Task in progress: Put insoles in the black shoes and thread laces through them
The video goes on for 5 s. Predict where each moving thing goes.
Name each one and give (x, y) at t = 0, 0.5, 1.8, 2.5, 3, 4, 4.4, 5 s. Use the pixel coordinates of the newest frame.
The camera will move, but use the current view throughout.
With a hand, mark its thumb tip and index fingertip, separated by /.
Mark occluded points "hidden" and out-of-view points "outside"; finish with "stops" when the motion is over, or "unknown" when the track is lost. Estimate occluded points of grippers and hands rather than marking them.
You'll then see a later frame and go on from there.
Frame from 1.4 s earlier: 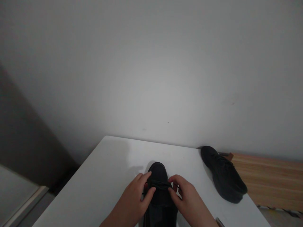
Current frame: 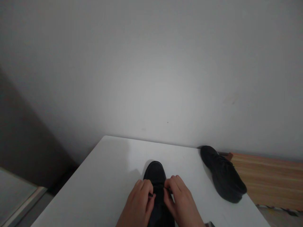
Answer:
left hand: (149, 195)/(153, 200) (150, 196)/(150, 198) (154, 172)/(163, 164) (173, 175)/(169, 193) (159, 173)/(162, 170) (149, 186)/(150, 190) (151, 185)/(149, 187) (149, 193)/(150, 195)
right hand: (169, 189)/(165, 193) (171, 195)/(162, 187) (182, 177)/(170, 168) (174, 174)/(165, 161) (172, 171)/(167, 175) (167, 182)/(169, 188) (170, 182)/(171, 186) (168, 189)/(171, 194)

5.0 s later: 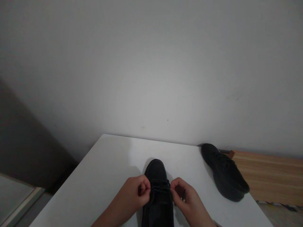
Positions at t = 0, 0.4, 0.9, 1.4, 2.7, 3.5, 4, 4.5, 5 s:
black lace-up shoe: (158, 194) (158, 194) (158, 194) (158, 194) (158, 194) (158, 194) (158, 194) (158, 200) (159, 199)
black shoelace: (160, 187) (160, 187) (161, 189) (161, 188) (161, 188) (161, 190) (163, 192) (162, 195) (163, 200)
left hand: (148, 193)/(149, 195) (150, 188)/(149, 191) (142, 193)/(139, 195) (134, 182)/(136, 185) (146, 196)/(150, 202) (147, 202)/(158, 197) (153, 198)/(159, 203) (158, 196)/(162, 201) (162, 208)/(164, 206)
right hand: (168, 189)/(171, 194) (171, 184)/(171, 190) (190, 186)/(185, 190) (205, 182)/(201, 181) (175, 196)/(173, 202) (173, 206)/(163, 200) (175, 198)/(170, 201) (163, 197)/(161, 197) (165, 200)/(161, 201)

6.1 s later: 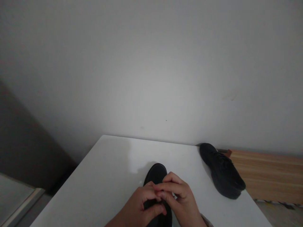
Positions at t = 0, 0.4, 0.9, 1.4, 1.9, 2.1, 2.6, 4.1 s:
black lace-up shoe: (157, 197) (158, 198) (162, 193) (157, 197) stops
black shoelace: (160, 190) (159, 187) (165, 186) (163, 191) (160, 196) (162, 195) (162, 191) hidden
left hand: (164, 209)/(168, 215) (165, 190)/(168, 200) (161, 196)/(167, 203) (159, 198)/(165, 197) (149, 196)/(149, 201) (154, 193)/(154, 196) (165, 206)/(166, 206) (157, 198)/(162, 210)
right hand: (156, 191)/(152, 189) (165, 191)/(162, 191) (177, 193)/(170, 192) (163, 192)/(159, 192) (172, 196)/(171, 203) (172, 198)/(171, 203) (165, 198)/(164, 202) (166, 196)/(161, 198)

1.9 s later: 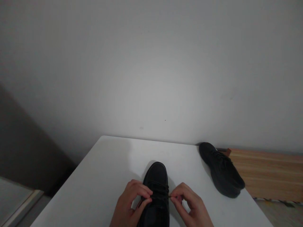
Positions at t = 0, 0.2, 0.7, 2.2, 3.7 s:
left hand: (149, 196)/(149, 201) (153, 193)/(154, 196) (165, 206)/(165, 205) (157, 197)/(162, 209) (141, 212)/(151, 179)
right hand: (171, 196)/(171, 202) (172, 197)/(171, 203) (165, 197)/(164, 202) (165, 195)/(161, 197) (157, 215)/(167, 183)

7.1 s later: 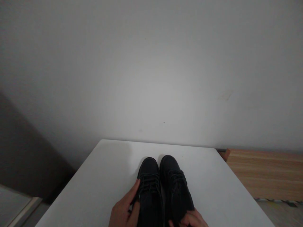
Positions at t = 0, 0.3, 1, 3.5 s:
black lace-up shoe: (151, 192) (174, 183) (208, 169) (209, 166)
black lace-up shoe: hidden (202, 181) (230, 168) (227, 166)
left hand: (135, 199)/(140, 181) (166, 181)/(168, 164) (209, 169)/(205, 156) unknown

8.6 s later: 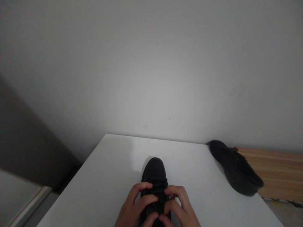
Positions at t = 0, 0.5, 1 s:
left hand: (151, 210)/(155, 205) (147, 209)/(151, 216) (146, 196)/(151, 193)
right hand: (164, 209)/(166, 215) (166, 210)/(160, 208) (171, 196)/(167, 193)

